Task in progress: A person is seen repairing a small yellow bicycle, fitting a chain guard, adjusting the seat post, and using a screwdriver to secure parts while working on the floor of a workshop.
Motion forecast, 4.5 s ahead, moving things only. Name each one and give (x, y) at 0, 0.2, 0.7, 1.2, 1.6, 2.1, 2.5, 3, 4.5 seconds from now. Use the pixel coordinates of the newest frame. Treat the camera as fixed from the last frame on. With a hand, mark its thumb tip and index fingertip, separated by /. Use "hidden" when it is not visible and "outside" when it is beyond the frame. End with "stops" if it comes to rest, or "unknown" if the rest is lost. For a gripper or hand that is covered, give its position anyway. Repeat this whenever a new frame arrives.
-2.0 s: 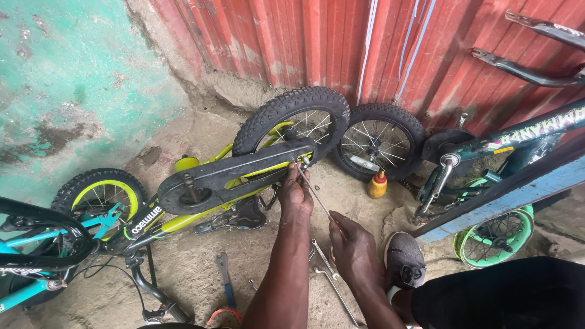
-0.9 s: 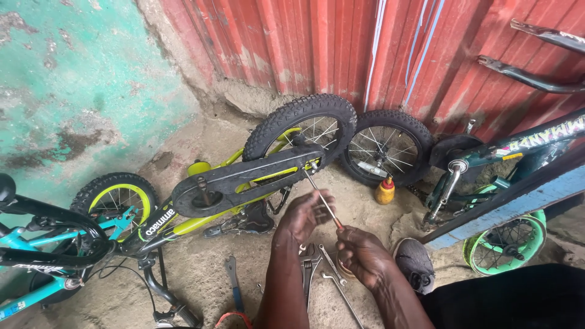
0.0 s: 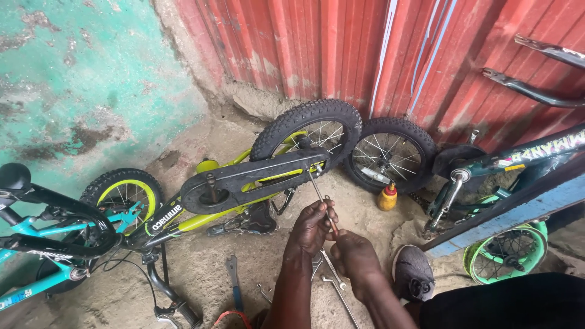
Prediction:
red-handled screwdriver: (325, 209) (331, 214) (328, 209) (337, 217) (329, 213) (338, 213) (335, 216) (334, 217) (333, 211)
left hand: (326, 205)/(332, 203) (323, 203)/(333, 196) (329, 209)/(337, 201) (336, 215)/(339, 221) (327, 209)/(333, 212) (331, 208)/(339, 200) (333, 210)/(337, 207) (334, 207)/(337, 204) (343, 226)/(345, 218)
right hand: (344, 233)/(328, 237) (339, 235)/(340, 233) (338, 232)/(334, 233) (360, 232)/(345, 232) (343, 242)/(336, 248) (349, 236)/(351, 241) (357, 230)/(347, 237) (354, 232)/(343, 236) (356, 237)/(354, 239)

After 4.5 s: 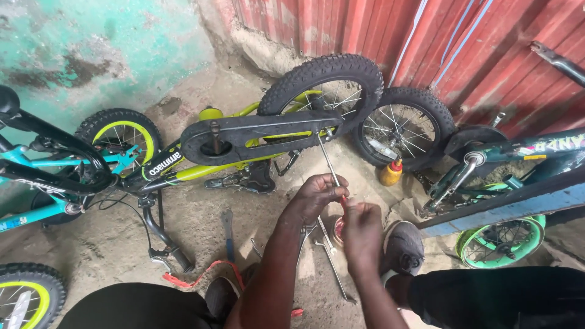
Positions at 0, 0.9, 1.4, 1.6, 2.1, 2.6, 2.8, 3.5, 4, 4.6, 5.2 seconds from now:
left hand: (343, 195)/(346, 188) (338, 193)/(341, 190) (342, 192)/(337, 196) (338, 193)/(349, 191) (338, 193)/(344, 191) (329, 178)/(338, 172) (337, 174)/(345, 170) (338, 175)/(346, 171) (336, 177)/(344, 173) (347, 191)/(349, 184) (347, 189)/(346, 189)
right hand: (355, 208)/(353, 210) (341, 218)/(350, 217) (337, 222)/(349, 216) (362, 214)/(336, 222) (363, 208)/(353, 213) (364, 211)/(347, 218) (354, 214)/(348, 211) (354, 215)/(350, 211) (348, 217)/(348, 209) (362, 209)/(352, 210) (343, 211)/(354, 210)

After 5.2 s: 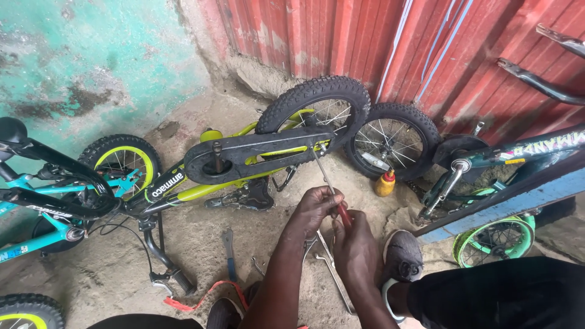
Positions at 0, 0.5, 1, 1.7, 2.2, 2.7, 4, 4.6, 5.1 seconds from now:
small yellow bicycle: (245, 157) (245, 157) (246, 165) (248, 161) (248, 161) (245, 164) (249, 166) (252, 172) (239, 185)
red-handled screwdriver: (333, 193) (333, 190) (329, 191) (329, 187) (331, 187) (331, 191) (316, 237) (262, 252) (262, 252)
left hand: (341, 200)/(341, 200) (299, 167)/(296, 161) (281, 164)/(276, 152) (305, 132)/(304, 130) (297, 143)/(308, 140) (296, 146)/(307, 137) (307, 151)/(311, 151) (163, 205)/(187, 201) (157, 199)/(172, 200)
right hand: (338, 220)/(348, 219) (347, 211)/(346, 203) (337, 218)/(339, 200) (335, 215)/(337, 197) (336, 213)/(337, 195) (340, 209)/(334, 198) (315, 255)/(318, 256) (257, 197)/(258, 193) (234, 218)/(229, 183)

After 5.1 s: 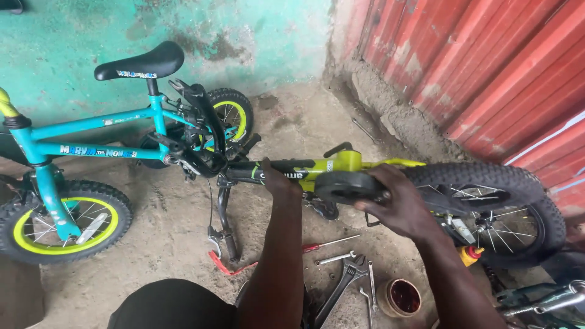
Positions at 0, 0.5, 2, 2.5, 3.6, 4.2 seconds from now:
small yellow bicycle: (352, 178) (358, 184) (359, 172) (351, 184) (353, 201) (346, 172)
left hand: (265, 156)/(273, 162) (266, 155)/(264, 174) (298, 118)/(296, 117) (282, 161)/(284, 162) (210, 153)/(214, 154) (174, 145)/(185, 125)
right hand: (351, 207)/(357, 173) (412, 153)/(408, 155) (408, 222)/(420, 216) (443, 202)/(439, 208) (447, 133)/(448, 151) (410, 76)/(401, 89)

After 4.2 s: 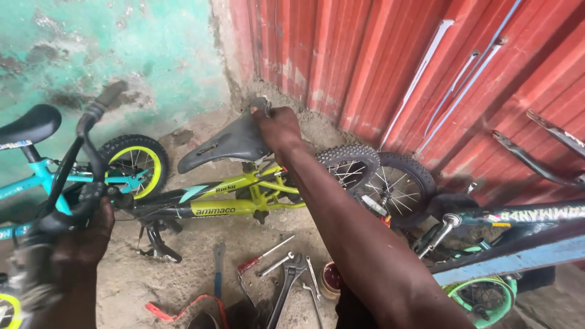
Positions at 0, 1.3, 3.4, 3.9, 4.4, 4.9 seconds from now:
small yellow bicycle: (251, 194) (222, 197) (255, 193) stops
left hand: (66, 214)/(76, 191) outside (214, 290)/(219, 292) (222, 278)/(227, 275) (266, 283)/(268, 284) (246, 277)/(240, 275)
right hand: (258, 113)/(261, 121) (272, 120)/(268, 124) (322, 271)/(309, 282) (292, 295)/(301, 287) (286, 294)/(286, 295) (283, 295)/(283, 299)

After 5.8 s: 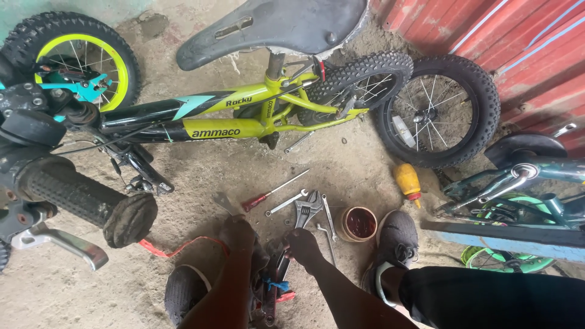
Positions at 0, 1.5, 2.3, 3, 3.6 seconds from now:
blue-handled flat wrench: (229, 208) (278, 198) hidden hidden hidden
left hand: (244, 224)/(242, 220) (227, 204)/(236, 201) (250, 212)/(243, 213) (254, 212)/(255, 211) (260, 179)/(255, 166)
right hand: (288, 235)/(286, 237) (302, 211)/(300, 208) (295, 256)/(305, 275) (280, 258)/(280, 261) (298, 129)/(304, 134)

